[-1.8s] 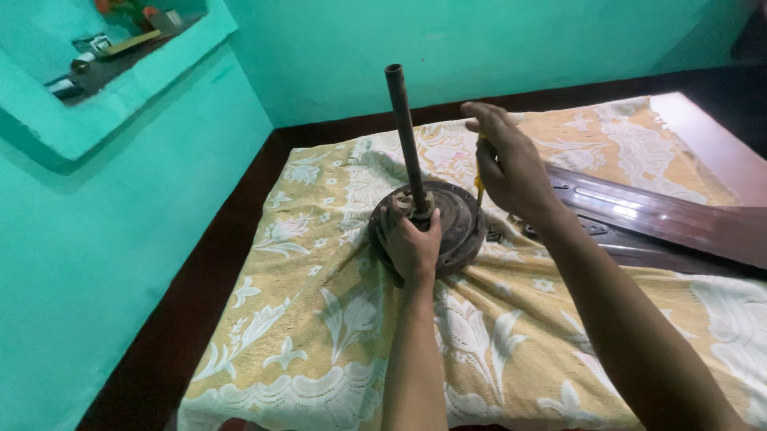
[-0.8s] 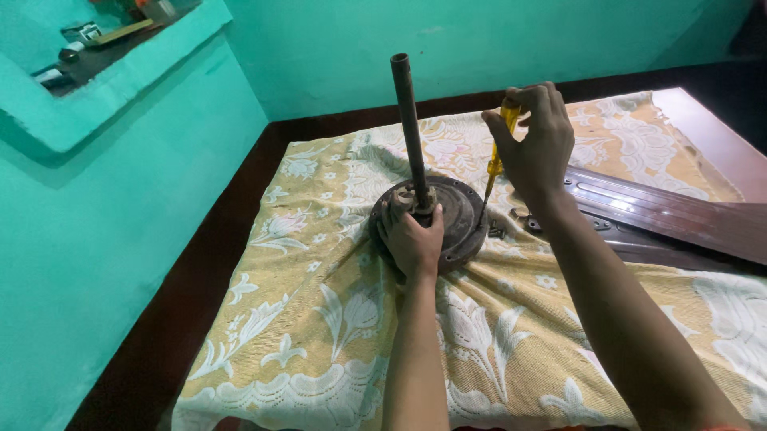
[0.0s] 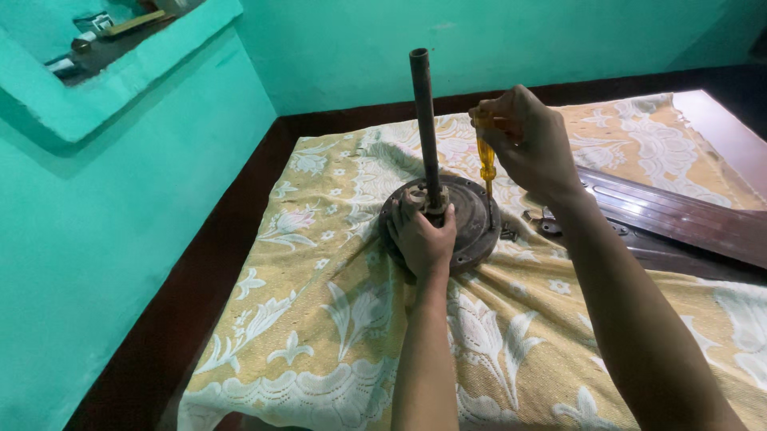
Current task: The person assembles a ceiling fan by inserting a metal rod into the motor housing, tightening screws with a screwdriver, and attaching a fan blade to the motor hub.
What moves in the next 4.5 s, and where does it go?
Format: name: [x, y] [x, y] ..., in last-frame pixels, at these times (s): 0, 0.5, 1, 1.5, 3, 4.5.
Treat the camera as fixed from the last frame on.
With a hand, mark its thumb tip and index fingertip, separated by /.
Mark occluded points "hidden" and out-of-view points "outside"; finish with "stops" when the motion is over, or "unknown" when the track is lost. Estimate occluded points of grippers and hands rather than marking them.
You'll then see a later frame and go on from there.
yellow-handled screwdriver: [488, 168] [509, 156] [506, 164] [509, 164] [582, 249] [599, 289]
dark brown fan blade: [671, 257] [671, 257] [671, 257] [671, 257] [671, 257] [723, 242]
left hand: [450, 206]/[405, 189] [449, 203]/[404, 188] [450, 206]/[407, 190] [449, 207]/[405, 192] [450, 202]/[408, 188] [445, 188]/[378, 186]
right hand: [483, 124]/[493, 112] [511, 118]/[528, 74] [512, 132]/[507, 97] [520, 134]/[514, 101] [627, 220]/[623, 219] [564, 248]/[561, 210]

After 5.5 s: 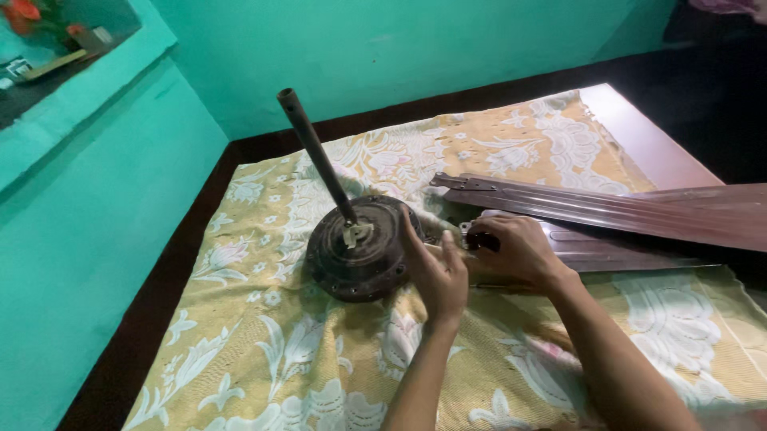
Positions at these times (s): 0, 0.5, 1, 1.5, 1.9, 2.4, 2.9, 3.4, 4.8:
dark brown fan blade: [605, 250] [619, 242] [563, 219] [572, 164] [569, 175] [570, 191] [555, 186] [519, 168] [541, 184]
left hand: [445, 232]/[398, 214] [436, 217]/[443, 226] [354, 167]/[374, 181] [364, 188]/[372, 191] [455, 227]/[443, 218] [469, 225]/[479, 220] [463, 224]/[468, 205] [417, 208]/[447, 212] [449, 215]/[468, 211]
right hand: [474, 253]/[469, 226] [541, 215]/[535, 199] [576, 191]/[572, 182] [674, 176]/[629, 170] [582, 180]/[594, 180] [602, 183]/[601, 183] [587, 189]/[577, 186] [475, 241]/[469, 215] [547, 182]/[551, 187]

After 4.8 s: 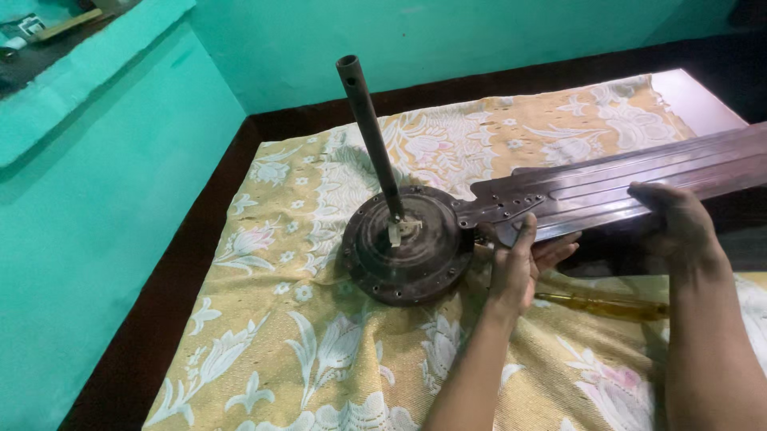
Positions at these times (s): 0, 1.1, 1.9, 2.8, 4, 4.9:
dark brown fan blade: [635, 186] [658, 202] [648, 145] [664, 228] [687, 239] [679, 220]
left hand: [530, 217]/[548, 213] [519, 221]/[530, 219] [507, 224]/[512, 190] [481, 215]/[514, 218] [514, 246]/[498, 240] [531, 230]/[532, 221]
right hand: [637, 183]/[642, 189] [544, 265]/[520, 214] [546, 101]/[591, 93] [522, 243]/[529, 225] [566, 185]/[549, 178] [558, 176]/[553, 175]

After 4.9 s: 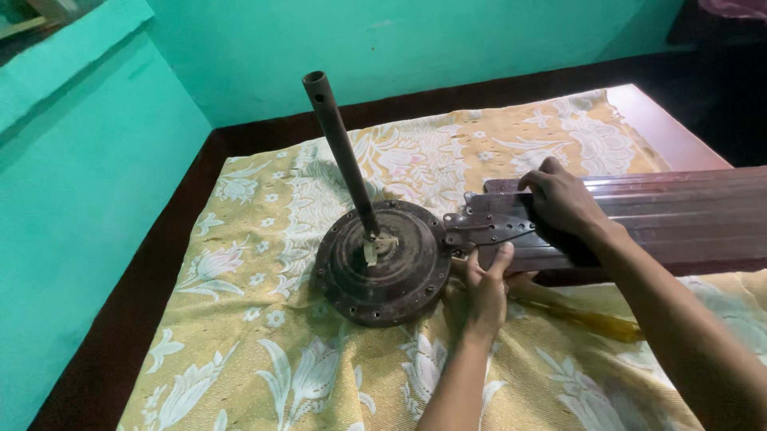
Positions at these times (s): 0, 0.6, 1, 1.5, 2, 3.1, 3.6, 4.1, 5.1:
dark brown fan blade: [641, 227] [610, 202] [599, 188] [598, 183] [598, 183] [601, 183] [596, 185] stops
small screw: hidden hidden hidden hidden [433, 208] [428, 222] [429, 226] [427, 222] [430, 202]
left hand: [506, 245]/[506, 235] [486, 233]/[484, 223] [479, 234]/[479, 224] [482, 227]/[479, 218] [486, 230]/[479, 221] [486, 232]/[481, 222] [483, 229]/[474, 217] [483, 229]/[464, 218] [485, 234]/[477, 233]
right hand: [527, 189]/[521, 188] [506, 181]/[507, 188] [498, 177]/[498, 184] [497, 173]/[507, 183] [442, 209]/[434, 200] [439, 220]/[432, 213] [433, 222]/[432, 218] [432, 220]/[441, 216] [436, 204]/[428, 198]

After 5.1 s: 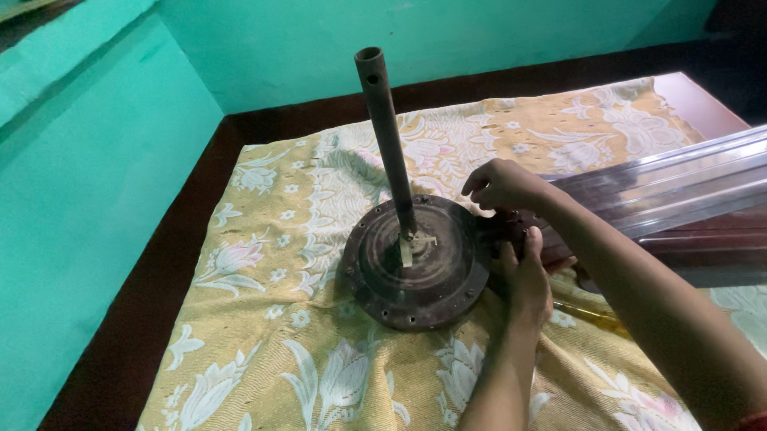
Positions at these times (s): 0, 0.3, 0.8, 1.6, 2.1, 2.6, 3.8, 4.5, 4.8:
dark brown fan blade: [659, 188] [655, 218] [661, 217] [673, 207] [674, 194] [669, 196] [670, 194] [665, 197] [664, 212]
small screw: [470, 196] [471, 212] [472, 202] [507, 203] [495, 211] [480, 234] [479, 238] [476, 237] [486, 231]
left hand: [531, 235]/[517, 232] [546, 238]/[528, 235] [555, 240]/[546, 227] [541, 234]/[527, 219] [536, 239]/[515, 230] [534, 238]/[514, 225] [539, 236]/[525, 220] [532, 237]/[525, 226] [545, 233]/[534, 222]
right hand: [476, 199]/[467, 192] [481, 215]/[464, 212] [477, 199]/[472, 195] [516, 208]/[516, 197] [511, 217]/[494, 205] [493, 235]/[478, 228] [488, 235]/[488, 239] [480, 237]/[481, 234] [496, 232]/[486, 222]

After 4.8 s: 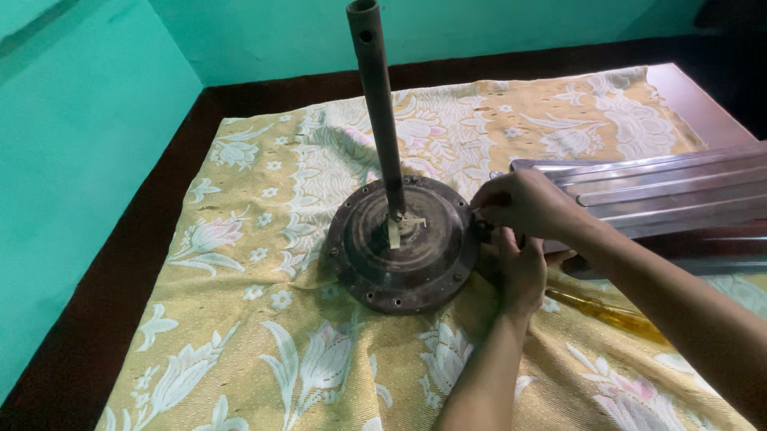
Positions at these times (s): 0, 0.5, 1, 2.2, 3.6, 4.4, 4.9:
dark brown fan blade: [653, 198] [649, 184] [648, 180] [651, 180] [656, 177] [655, 174] [650, 177]
right hand: [485, 214]/[475, 204] [487, 215]/[473, 205] [481, 217]/[470, 210] [468, 219]/[488, 213] [477, 218]/[468, 216] [471, 218]/[460, 206] [465, 219]/[471, 217]

